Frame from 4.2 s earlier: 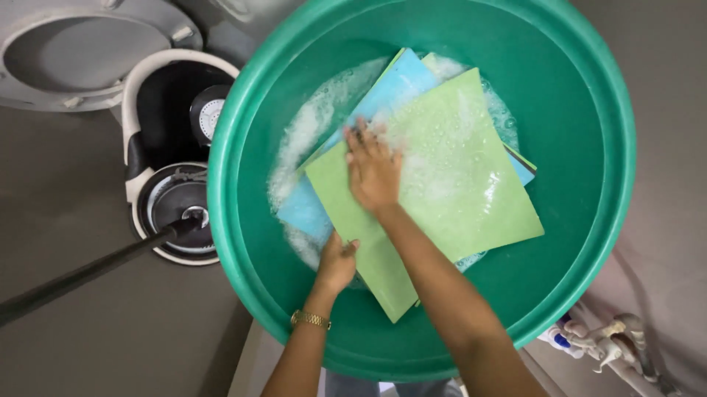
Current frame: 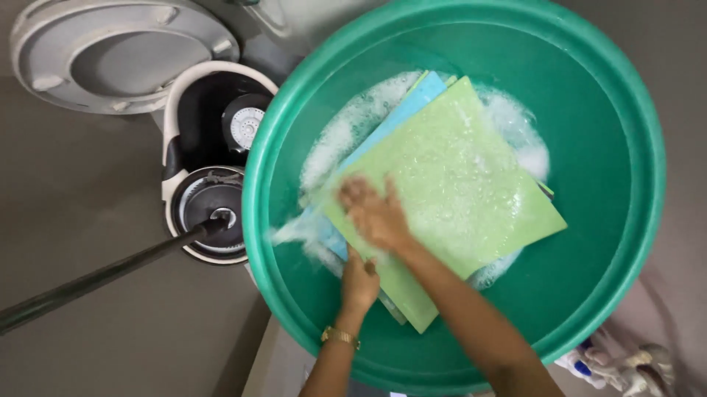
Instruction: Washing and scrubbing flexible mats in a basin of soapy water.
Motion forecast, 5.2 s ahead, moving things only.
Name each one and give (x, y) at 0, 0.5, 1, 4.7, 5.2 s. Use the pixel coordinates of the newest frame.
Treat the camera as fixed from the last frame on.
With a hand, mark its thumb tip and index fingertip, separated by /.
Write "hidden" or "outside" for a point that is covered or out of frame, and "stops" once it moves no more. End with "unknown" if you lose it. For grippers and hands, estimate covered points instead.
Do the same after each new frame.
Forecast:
green flexible mat: (440, 193) (446, 204) (444, 189) (418, 234) (434, 222)
left hand: (370, 259)/(351, 241) (373, 254)/(358, 230) (379, 250)/(362, 231) (388, 290)/(385, 277) (399, 283)/(392, 271)
right hand: (345, 214)/(335, 191) (370, 199)/(363, 175) (413, 221)/(395, 201) (421, 139)/(416, 110) (395, 167)/(392, 139)

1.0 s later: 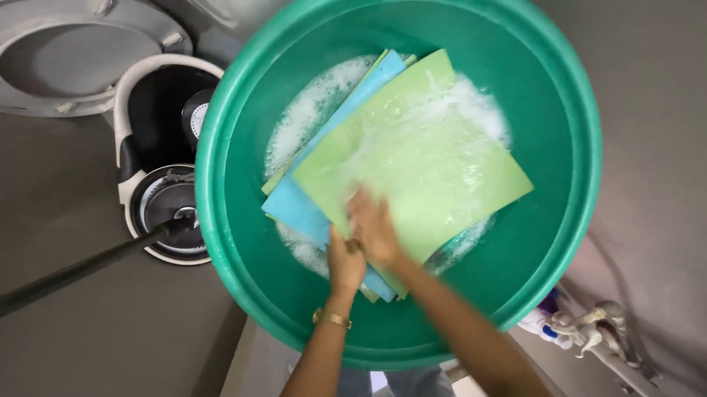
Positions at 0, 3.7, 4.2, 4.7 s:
green flexible mat: (411, 171) (389, 217) (403, 204) (391, 178)
left hand: (352, 235)/(334, 218) (363, 274)/(360, 262) (373, 266)/(366, 255) (364, 257)/(359, 257)
right hand: (383, 204)/(365, 186) (385, 123)/(378, 95) (361, 152)/(357, 125) (417, 164)/(419, 138)

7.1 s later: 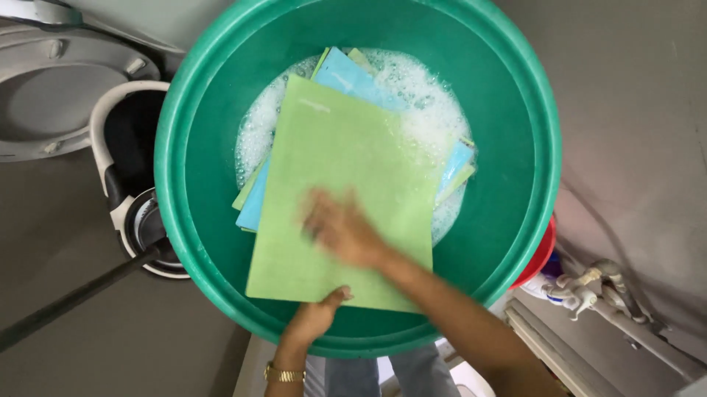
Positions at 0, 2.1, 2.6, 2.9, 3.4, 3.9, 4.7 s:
green flexible mat: (348, 193) (382, 209) (386, 192) (388, 185) (384, 156) (392, 162) (390, 175)
small black scouring pad: (313, 228) hidden hidden hidden hidden hidden (307, 176)
left hand: (346, 287)/(353, 296) (343, 248)/(335, 249) (346, 248)/(335, 245) (339, 233)/(332, 235) (328, 210)/(322, 210) (314, 219)/(315, 222) (284, 157)/(282, 153)
right hand: (318, 240)/(308, 223) (375, 101)/(356, 83) (345, 199)/(333, 175) (391, 128)/(387, 104) (396, 139)/(402, 116) (337, 172)/(324, 150) (309, 182)/(298, 176)

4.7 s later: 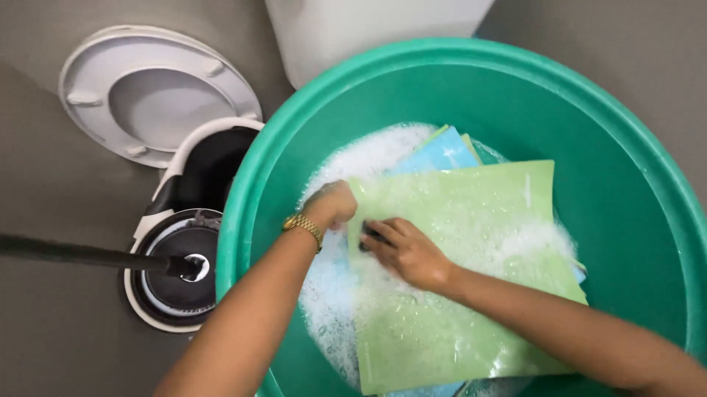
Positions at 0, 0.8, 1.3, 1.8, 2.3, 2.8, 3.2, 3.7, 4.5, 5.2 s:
green flexible mat: (462, 270) (474, 274) (471, 267) (455, 262) (455, 254) (424, 231) (432, 238) (452, 245) (461, 266) (449, 255)
small black scouring pad: (372, 235) (390, 290) (411, 352) (439, 341) (470, 264) (424, 279) (479, 217) (397, 231) (390, 236) (385, 240)
left hand: (347, 216)/(345, 214) (359, 204)/(350, 205) (358, 198)/(355, 207) (366, 201)/(358, 199) (403, 272)/(391, 268) (370, 272)/(361, 263) (382, 280)/(375, 260) (396, 300)/(396, 267) (405, 305)/(397, 295) (368, 261)/(360, 242)
right hand: (372, 242)/(362, 233) (396, 293)/(393, 287) (413, 366)/(401, 350) (437, 356)/(433, 349) (476, 278)/(473, 273) (422, 320)/(425, 270) (452, 246)/(468, 214) (398, 249)/(390, 215) (428, 195)/(428, 168) (378, 256)/(373, 229)

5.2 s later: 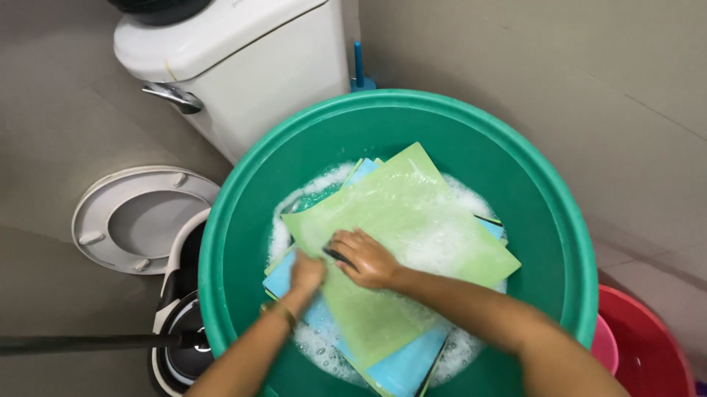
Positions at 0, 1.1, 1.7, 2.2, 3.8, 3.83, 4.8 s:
green flexible mat: (400, 248) (418, 250) (404, 256) (385, 272) (390, 278) (391, 278) (395, 272)
small black scouring pad: (337, 254) hidden hidden (405, 199) (379, 190) (379, 190) (400, 176)
left hand: (336, 277)/(328, 265) (334, 235)/(321, 202) (327, 236)/(318, 198) (302, 237)/(295, 196) (336, 277)/(337, 261) (337, 273)/(339, 259) (337, 270)/(336, 255)
right hand: (335, 268)/(326, 249) (336, 210)/(326, 193) (364, 214)/(358, 193) (406, 209)/(402, 198) (373, 206)/(366, 199) (374, 204)/(366, 201) (402, 183)/(396, 178)

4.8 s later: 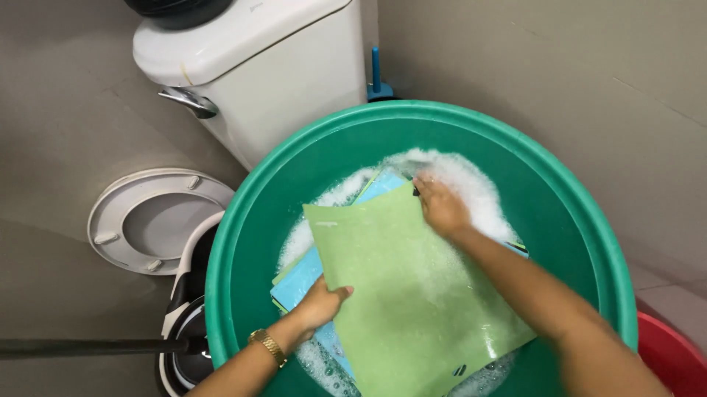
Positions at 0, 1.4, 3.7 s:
small black scouring pad: (418, 189) (360, 251) (360, 251)
left hand: (350, 286)/(349, 269) (348, 274)/(317, 249) (332, 260)/(324, 250)
right hand: (419, 195)/(412, 189) (422, 244)/(426, 243) (637, 343)/(598, 287)

